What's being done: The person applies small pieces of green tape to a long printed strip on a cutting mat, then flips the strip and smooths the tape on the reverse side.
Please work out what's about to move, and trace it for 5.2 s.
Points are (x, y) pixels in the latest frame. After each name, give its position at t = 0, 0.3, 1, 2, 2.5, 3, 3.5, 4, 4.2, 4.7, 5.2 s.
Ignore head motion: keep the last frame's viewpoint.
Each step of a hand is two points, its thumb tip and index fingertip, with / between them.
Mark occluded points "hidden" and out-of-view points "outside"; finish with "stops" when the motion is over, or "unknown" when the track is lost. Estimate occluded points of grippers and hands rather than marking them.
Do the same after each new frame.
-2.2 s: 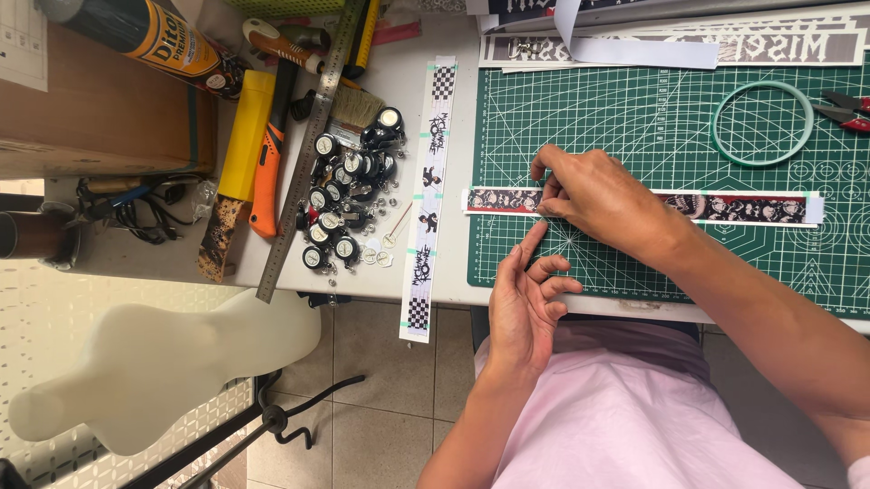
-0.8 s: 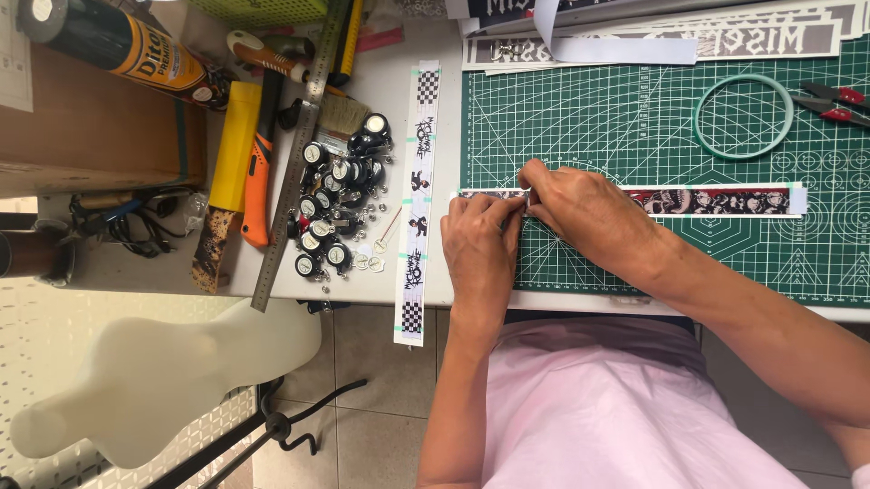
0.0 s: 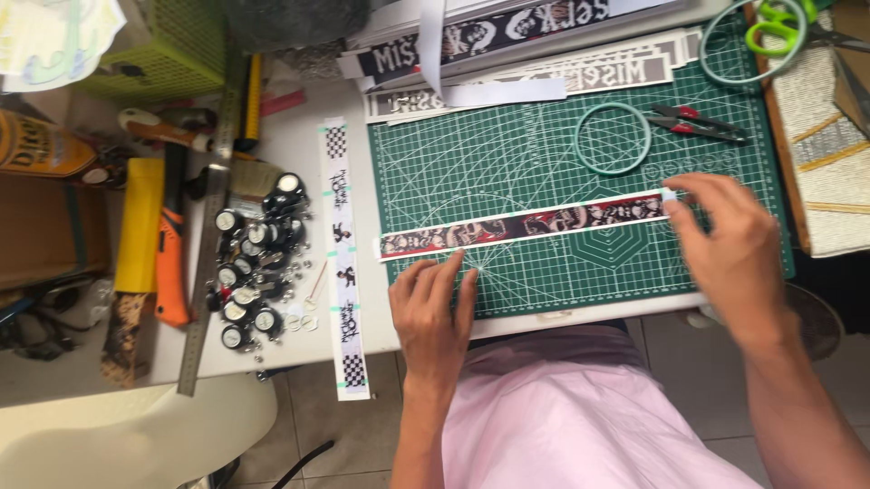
green tape roll: (612, 139) (612, 139) (612, 139) (615, 135) (602, 137) (625, 257) (557, 313) (550, 305) (550, 307) (552, 307) (557, 297)
left hand: (473, 271)/(460, 249) (590, 266)/(566, 223) (605, 282)/(569, 223) (611, 312)/(575, 271) (612, 321)/(573, 284) (616, 367)/(568, 286) (588, 358)/(530, 260) (592, 341)/(516, 257) (587, 336)/(515, 260) (553, 313)/(544, 288) (564, 338)/(490, 271)
right hand: (660, 205)/(665, 183) (678, 205)/(678, 178) (686, 210)/(687, 197) (633, 140)/(631, 133) (649, 158)/(644, 149) (672, 302)/(663, 286) (605, 341)/(594, 321) (598, 317)/(590, 299) (592, 318)/(582, 295) (577, 337)/(570, 293) (594, 313)/(594, 294)

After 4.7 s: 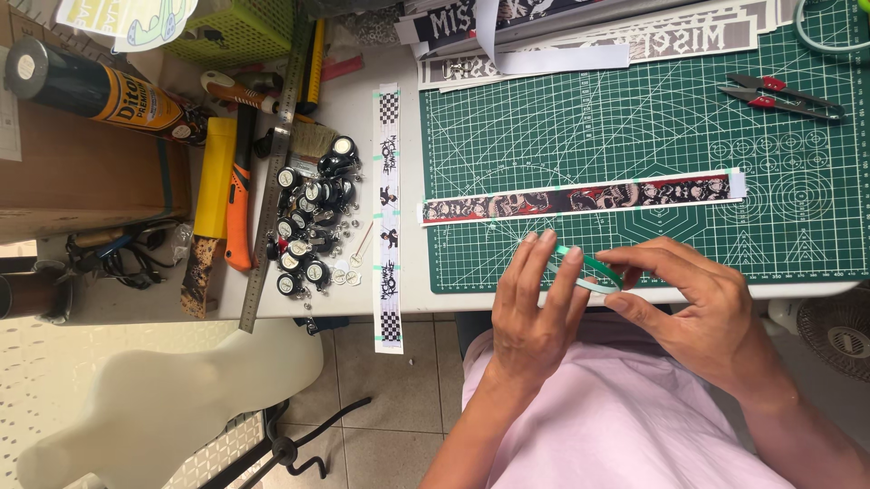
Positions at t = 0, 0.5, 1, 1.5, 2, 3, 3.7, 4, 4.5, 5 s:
green tape roll: (583, 270) (589, 262) (602, 265) (586, 264) (565, 252) (612, 300) (565, 268) stops
left hand: (586, 283)/(577, 252) (594, 304)/(522, 230) (556, 291)/(575, 269) (532, 290)/(572, 235) (499, 265)/(539, 218) (628, 356)/(594, 237) (598, 293)/(553, 246) (595, 295)/(554, 250) (592, 293)/(549, 258) (594, 292)/(551, 257)
right hand: (608, 306)/(605, 261) (629, 285)/(631, 265) (645, 257)/(644, 220) (614, 268)/(597, 261) (608, 273)/(591, 271) (622, 263)/(611, 245) (596, 294)/(603, 274) (609, 292)/(605, 274) (609, 297)/(611, 280) (605, 296)/(613, 281)

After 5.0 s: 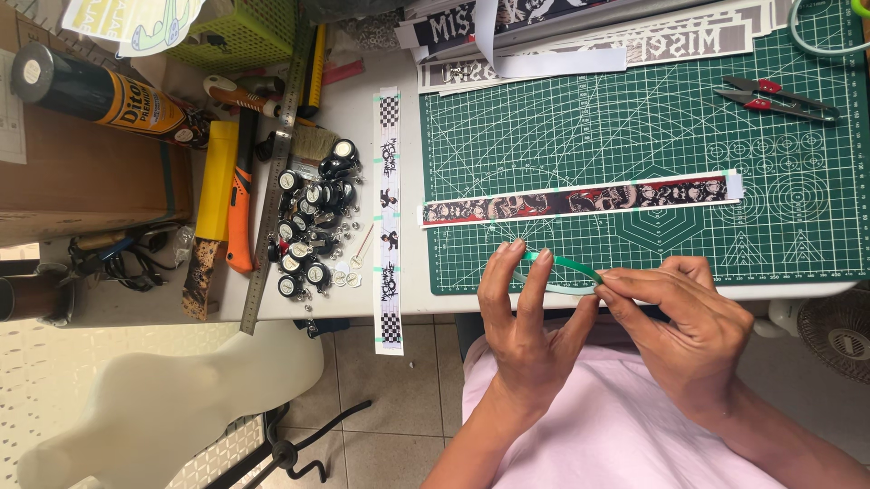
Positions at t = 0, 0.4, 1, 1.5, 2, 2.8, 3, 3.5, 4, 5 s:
green tape roll: (561, 273) (562, 271) (583, 293) (605, 327) (601, 341) (583, 346) (571, 341) (581, 351) (583, 353) (594, 322)
red and black thread snips: (775, 98) (775, 98) (775, 98) (775, 98) (775, 98) (753, 99) (764, 145) (608, 293) (606, 298) (679, 294)
left hand: (593, 291)/(549, 256) (592, 291)/(550, 253) (621, 327)/(569, 249) (625, 377)/(610, 279) (626, 377)/(622, 279) (597, 375)/(588, 274) (584, 366)/(577, 259) (599, 379)/(591, 277) (602, 379)/(597, 281) (621, 363)/(589, 265)
right hand: (604, 295)/(611, 280) (602, 292)/(611, 276) (611, 283)/(621, 271) (615, 278)/(621, 270) (623, 282)/(624, 277) (744, 111)/(770, 89) (747, 166)/(737, 148) (628, 298)/(621, 314) (616, 305)/(609, 316) (647, 309)/(626, 282)

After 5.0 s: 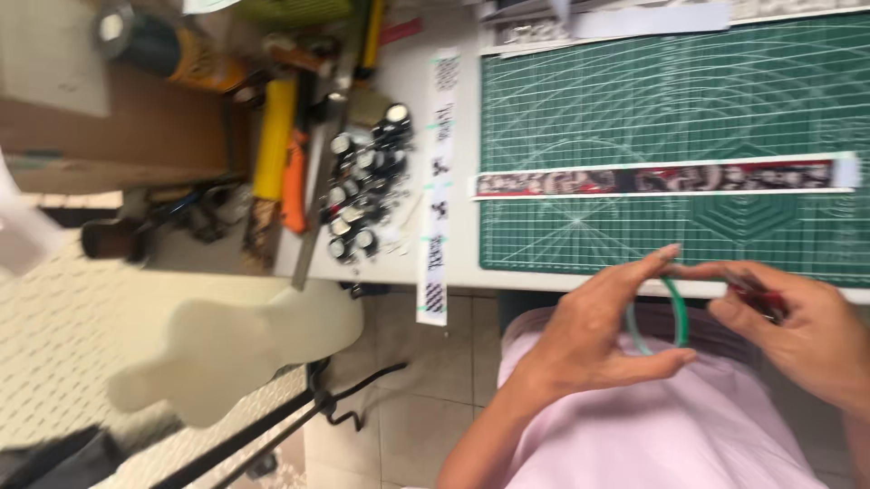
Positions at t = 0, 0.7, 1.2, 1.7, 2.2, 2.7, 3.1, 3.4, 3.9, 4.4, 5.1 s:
green tape roll: (657, 316) (652, 321) (648, 327) (663, 345) (651, 357) (648, 372) (626, 355) (634, 357) stops
red and black thread snips: (759, 295) (748, 301) (741, 302) (745, 288) (741, 286) (727, 282) (672, 300) (665, 302) stops
left hand: (682, 362)/(658, 255) (678, 362)/(656, 252) (678, 364)/(664, 268) (681, 397)/(658, 269) (667, 397)/(645, 266) (664, 420)/(646, 284) (632, 390)/(600, 248) (645, 397)/(616, 251) stops
right hand: (712, 306)/(690, 275) (675, 309)/(666, 279) (671, 311)/(668, 298) (679, 295)/(673, 278) (672, 292)/(671, 276) (664, 299)/(658, 298) (678, 302)/(665, 310) (671, 302)/(660, 307) (669, 309)/(662, 322) stops

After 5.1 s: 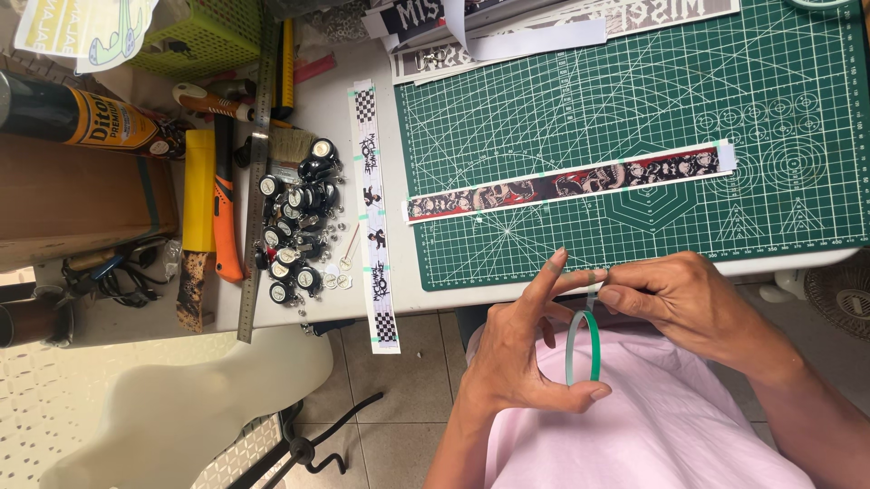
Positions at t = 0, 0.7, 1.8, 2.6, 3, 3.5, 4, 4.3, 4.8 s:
green tape roll: (583, 350) (583, 350) (586, 353) (586, 352) (582, 348) (568, 302) (562, 238) (638, 115) (651, 58)
red and black thread snips: (594, 292) (594, 292) (596, 295) (595, 295) (598, 287) (757, 105) (768, 70) stops
left hand: (598, 387)/(552, 250) (600, 389)/(553, 251) (603, 391)/(556, 253) (602, 392)/(557, 252) (601, 385)/(547, 247) (594, 334)/(508, 219) (598, 270)/(489, 188) (597, 274)/(502, 192) (674, 318)/(606, 204)
right hand: (605, 296)/(608, 306) (606, 294)/(604, 305) (603, 298)/(582, 293) (605, 298)/(583, 294) (615, 294)/(620, 310) (743, 123)/(767, 87) (608, 302)/(589, 277) (653, 164)/(644, 147) (710, 215)/(712, 198)

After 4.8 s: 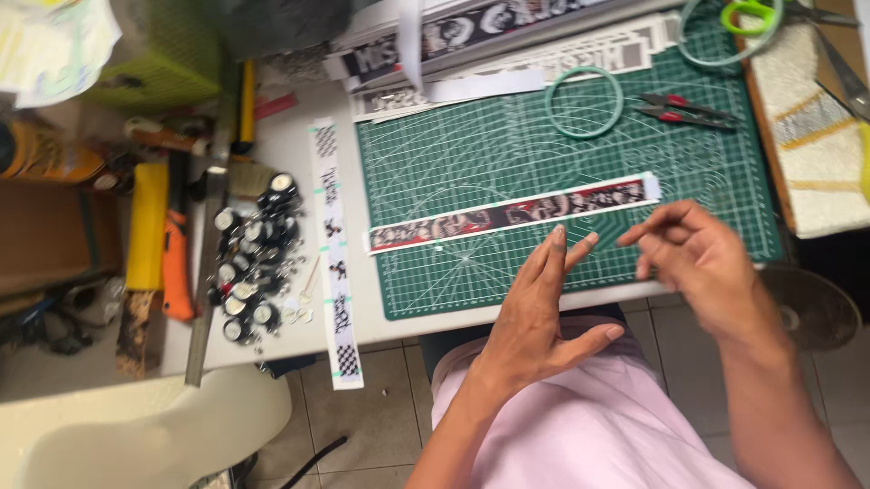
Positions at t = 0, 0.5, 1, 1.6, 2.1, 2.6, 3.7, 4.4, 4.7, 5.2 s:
left hand: (622, 336)/(553, 233) (638, 345)/(592, 236) (630, 240)/(599, 170) (636, 194)/(629, 120) (635, 193)/(621, 117) (638, 191)/(623, 116) (638, 194)/(625, 108) (639, 198)/(627, 114) (627, 231)/(615, 172) (547, 312)/(522, 261)
right hand: (645, 240)/(646, 225) (626, 264)/(641, 250) (676, 256)/(697, 240) (686, 226)/(696, 217) (688, 219)/(699, 209) (690, 211)/(699, 206) (667, 234)/(670, 205) (656, 246)/(650, 210) (654, 249)/(645, 221) (635, 260)/(635, 244)

